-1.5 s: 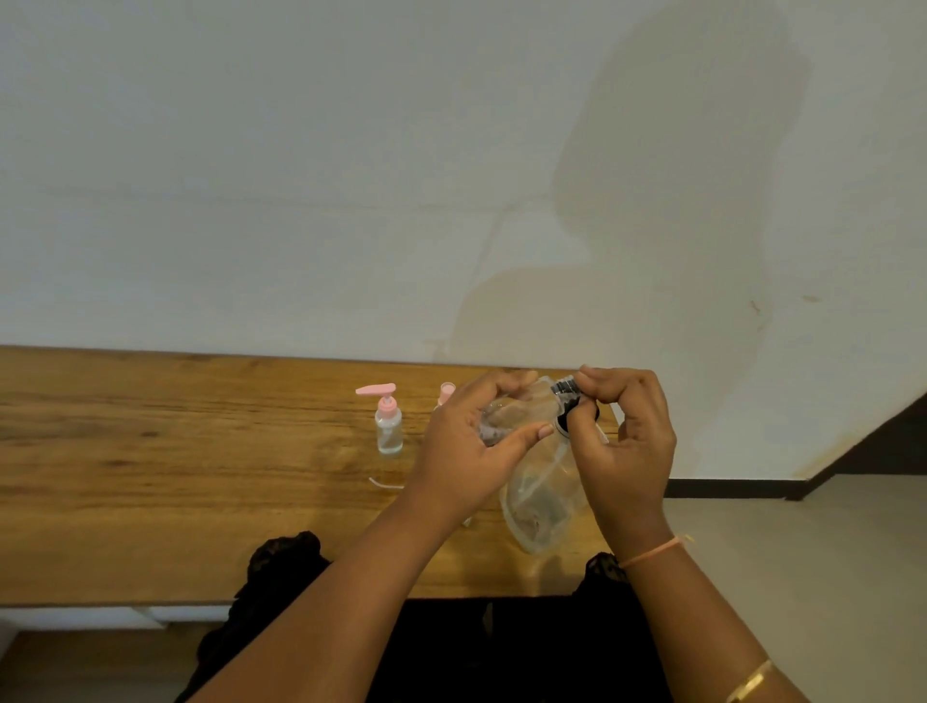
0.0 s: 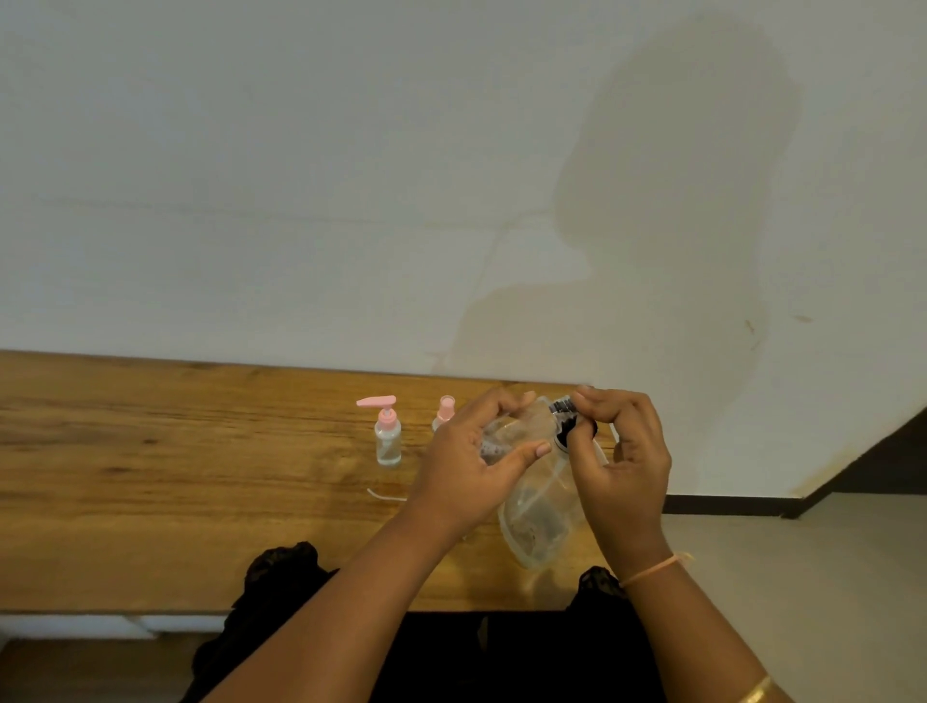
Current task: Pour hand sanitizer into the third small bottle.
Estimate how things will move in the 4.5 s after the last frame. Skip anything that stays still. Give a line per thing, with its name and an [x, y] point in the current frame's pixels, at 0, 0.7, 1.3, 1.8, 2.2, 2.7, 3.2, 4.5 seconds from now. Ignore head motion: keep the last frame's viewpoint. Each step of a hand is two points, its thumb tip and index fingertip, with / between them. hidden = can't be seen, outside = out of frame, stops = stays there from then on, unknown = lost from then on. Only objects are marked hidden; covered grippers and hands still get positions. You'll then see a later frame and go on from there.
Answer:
left hand: [550, 441]/[537, 412] [555, 439]/[543, 416] [555, 435]/[541, 410] [553, 436]/[541, 399] [553, 437]/[543, 396] [559, 437]/[551, 387] stops

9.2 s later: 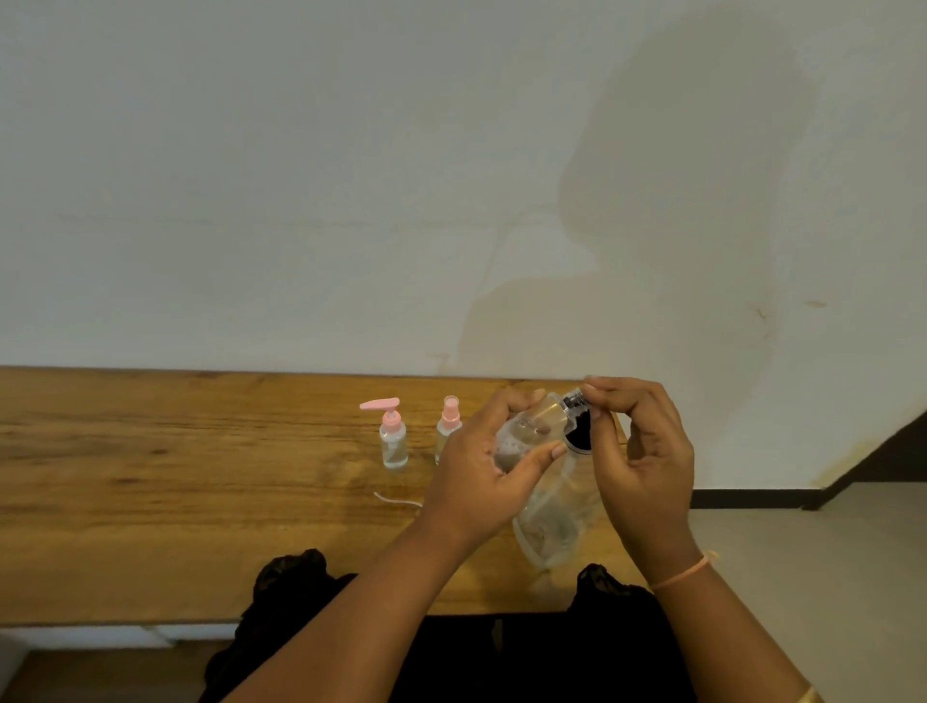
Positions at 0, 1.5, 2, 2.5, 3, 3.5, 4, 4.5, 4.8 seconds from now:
left hand: [563, 440]/[550, 395] [566, 439]/[550, 395] [571, 443]/[555, 403] [566, 443]/[553, 410] [567, 444]/[554, 403] [567, 444]/[550, 400] [569, 447]/[549, 407] [565, 447]/[549, 416] [563, 444]/[545, 394]

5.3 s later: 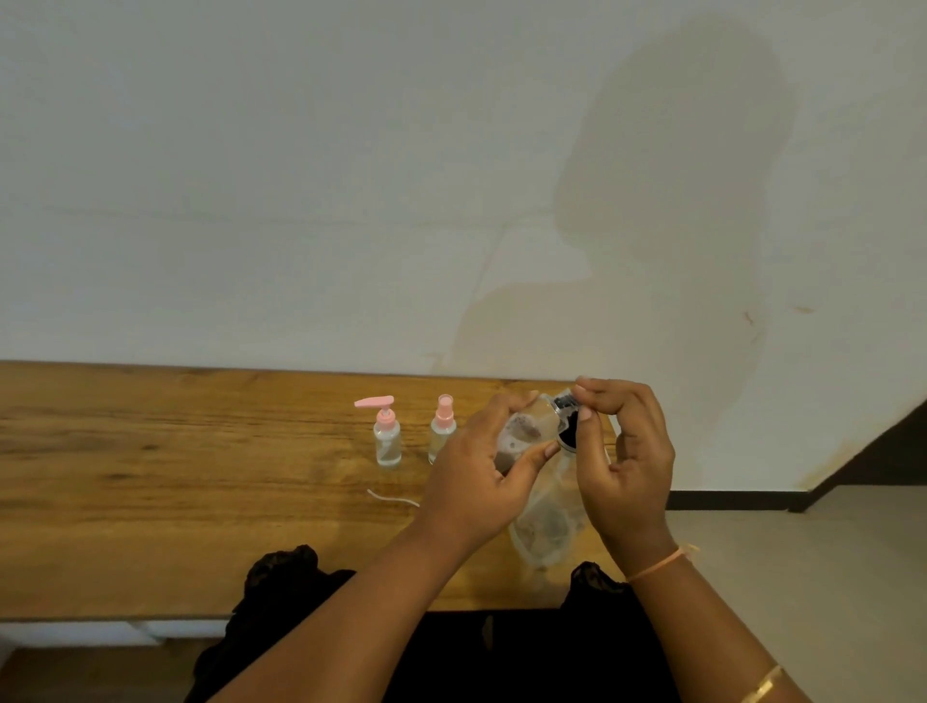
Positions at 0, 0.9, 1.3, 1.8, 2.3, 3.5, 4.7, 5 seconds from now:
left hand: [560, 443]/[544, 394] [556, 440]/[539, 396] [560, 446]/[544, 406] [561, 447]/[545, 410] [559, 444]/[544, 405] [562, 441]/[544, 399] [566, 444]/[546, 406] [567, 446]/[549, 414]

